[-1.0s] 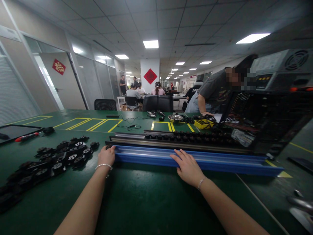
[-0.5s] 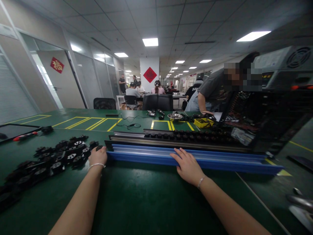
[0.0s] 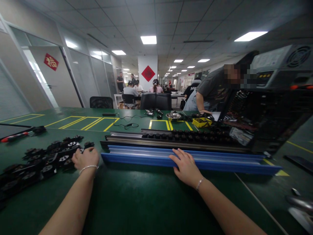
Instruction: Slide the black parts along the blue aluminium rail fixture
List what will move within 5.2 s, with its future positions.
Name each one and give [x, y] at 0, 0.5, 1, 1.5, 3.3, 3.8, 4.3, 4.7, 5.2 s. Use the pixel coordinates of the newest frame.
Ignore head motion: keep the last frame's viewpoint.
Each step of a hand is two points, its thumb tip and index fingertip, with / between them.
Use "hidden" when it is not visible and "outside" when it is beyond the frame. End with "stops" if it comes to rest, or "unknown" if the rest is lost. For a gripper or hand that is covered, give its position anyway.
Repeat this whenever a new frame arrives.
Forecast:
long black rail with socket parts: [179, 138] [176, 137] [172, 136] [168, 132] hidden [141, 175] [155, 161] [161, 161] [171, 155]
left hand: [97, 147]/[96, 145] [138, 139]/[137, 138] [148, 137]/[141, 140] [144, 131]/[139, 131] unknown

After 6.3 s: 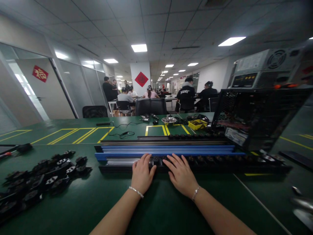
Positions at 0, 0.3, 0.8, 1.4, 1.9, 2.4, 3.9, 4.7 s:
black plastic socket parts: [156, 161] [154, 161] [153, 162] [151, 162] [150, 161] [147, 161] [142, 161] [143, 161]
left hand: [153, 166]/[151, 155] [159, 172]/[160, 158] [159, 175]/[161, 160] [156, 173]/[158, 161] [154, 174]/[157, 160] [154, 172]/[155, 160] [150, 169]/[151, 160] [150, 168]/[152, 160]
right hand: [171, 172]/[163, 161] [172, 172]/[163, 160] [173, 173]/[163, 160] [173, 173]/[163, 161] [173, 173]/[163, 161] [173, 173]/[163, 160] [174, 171]/[162, 163] [176, 169]/[168, 165]

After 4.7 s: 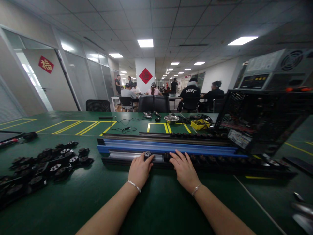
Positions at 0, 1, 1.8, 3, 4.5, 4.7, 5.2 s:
black plastic socket parts: [146, 155] [144, 154] [139, 154] [134, 154] [129, 154] [128, 154] [121, 154]
left hand: [151, 163]/[153, 155] [152, 162]/[150, 155] [145, 158]/[145, 157] [140, 156]/[138, 161] [137, 158]/[137, 153] [135, 158]/[134, 153] [128, 155]/[128, 152]

